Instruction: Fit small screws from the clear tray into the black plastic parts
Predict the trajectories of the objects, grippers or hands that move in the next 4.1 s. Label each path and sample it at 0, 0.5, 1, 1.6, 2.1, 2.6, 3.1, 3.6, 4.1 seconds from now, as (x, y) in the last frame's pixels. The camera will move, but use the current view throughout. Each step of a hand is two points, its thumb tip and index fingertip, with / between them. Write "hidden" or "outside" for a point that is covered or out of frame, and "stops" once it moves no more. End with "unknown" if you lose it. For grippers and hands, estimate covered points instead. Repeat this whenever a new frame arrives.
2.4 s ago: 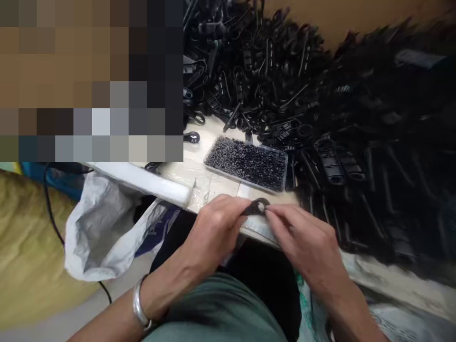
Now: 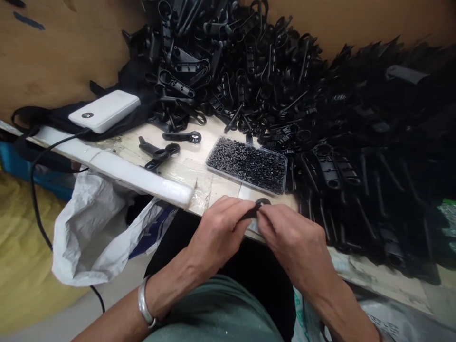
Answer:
black plastic part with ring end: (252, 209) (258, 202) (236, 197) (232, 198) stops
left hand: (247, 216)/(260, 208) (254, 226)/(269, 216) (225, 208)/(241, 202) (270, 213)/(264, 220) (290, 233)/(293, 241) (287, 237)/(283, 243) (282, 235)/(274, 247) (281, 229)/(274, 243) (261, 234)/(264, 240)
right hand: (265, 215)/(262, 223) (289, 204)/(283, 206) (288, 211)/(283, 208) (304, 222)/(294, 215) (299, 236)/(299, 230) (287, 235)/(286, 236) (287, 234)/(280, 237) (282, 245)/(275, 239) (274, 232)/(269, 234)

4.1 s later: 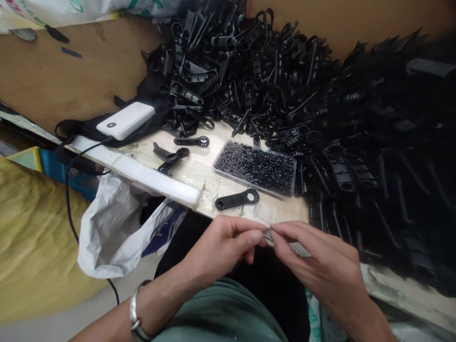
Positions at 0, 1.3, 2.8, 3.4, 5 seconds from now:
black plastic part with ring end: (237, 199) (259, 213) (257, 212) (259, 212) hidden
left hand: (266, 235)/(270, 242) (241, 218)/(254, 215) (243, 221)/(265, 227) (242, 222)/(266, 223) (162, 165)/(165, 161)
right hand: (279, 233)/(274, 235) (273, 222)/(274, 233) (277, 213)/(281, 229) (294, 221)/(287, 229) (416, 138)/(393, 134)

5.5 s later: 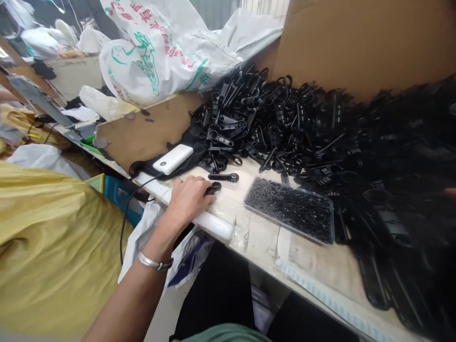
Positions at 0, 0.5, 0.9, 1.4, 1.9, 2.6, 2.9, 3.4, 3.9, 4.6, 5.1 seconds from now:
black plastic part with ring end: (207, 191) (251, 227) (310, 267) (293, 255) (287, 250) stops
left hand: (213, 194)/(210, 195) (251, 209)/(269, 203) (320, 288)/(328, 271) (278, 256)/(297, 250) (276, 254)/(291, 238) (270, 203)/(274, 213) (281, 207)/(283, 218) (284, 202)/(288, 211) (297, 198)/(300, 197) (257, 189)/(260, 199) (260, 188)/(268, 196)

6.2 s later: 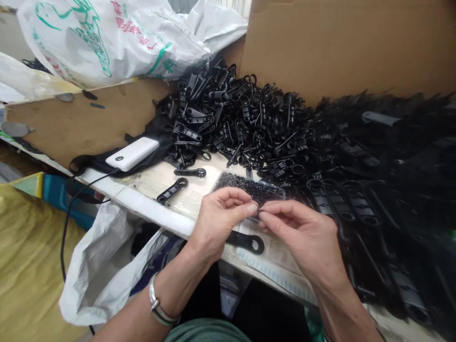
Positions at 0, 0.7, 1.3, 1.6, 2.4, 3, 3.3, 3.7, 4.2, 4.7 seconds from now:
left hand: (261, 207)/(252, 201) (263, 213)/(255, 208) (267, 217)/(258, 211) (264, 221)/(257, 216) (238, 249)/(246, 241) (239, 249)/(245, 241) (239, 248)/(245, 242) (236, 247)/(252, 250) (239, 247)/(249, 252) (238, 245)/(248, 251)
right hand: (263, 213)/(265, 212) (265, 215)/(265, 215) (267, 217)/(264, 219) (266, 219)/(260, 222) (270, 249)/(266, 253) (263, 249)/(265, 262) (257, 251)/(264, 269) (261, 249)/(260, 259) (259, 244)/(267, 261) (274, 259)/(260, 264)

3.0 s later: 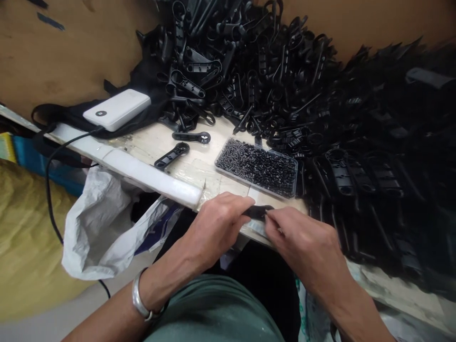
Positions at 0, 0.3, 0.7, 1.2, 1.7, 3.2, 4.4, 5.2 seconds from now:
black plastic part with ring end: (254, 212) (255, 212) (258, 210) (256, 213) (254, 213) (269, 218) hidden hidden
black plastic part with ring end: (172, 156) (172, 156) (172, 156) (172, 156) (172, 156) (172, 156) hidden (194, 161)
left hand: (246, 218)/(254, 210) (246, 217)/(254, 211) (245, 216)/(261, 218) (247, 215)/(257, 221) (246, 214)/(256, 219) (244, 230)/(276, 225) unknown
right hand: (274, 218)/(273, 230) (269, 219)/(272, 236) (271, 218)/(269, 227) (269, 213)/(276, 229) (284, 227)/(269, 231) (299, 218)/(286, 203) (338, 191)/(311, 187) (314, 207)/(308, 193)

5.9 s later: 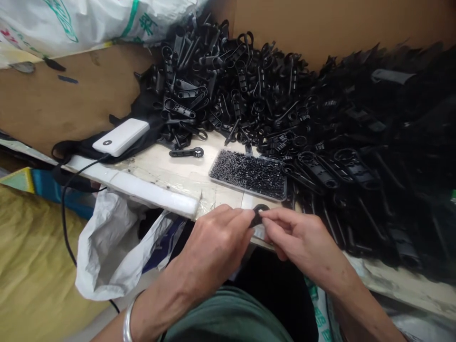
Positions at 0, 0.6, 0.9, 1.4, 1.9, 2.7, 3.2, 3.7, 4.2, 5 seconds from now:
black plastic part with ring end: (254, 217) (254, 224) (255, 226) (245, 212) stops
left hand: (246, 227)/(257, 226) (249, 229)/(253, 229) (250, 230)/(253, 228) (240, 214)/(249, 214) (222, 175)/(222, 184) (222, 168)/(225, 177) (225, 165)/(227, 174) (230, 163)/(231, 173) (242, 167)/(242, 172) (267, 189)/(263, 189)
right hand: (263, 221)/(257, 226) (272, 229)/(273, 242) (275, 230)/(285, 245) (275, 215)/(263, 219) (267, 187)/(271, 199) (272, 190)/(269, 195) (268, 191)/(266, 193) (266, 194)/(264, 194) (268, 176)/(265, 176) (267, 189)/(270, 186)

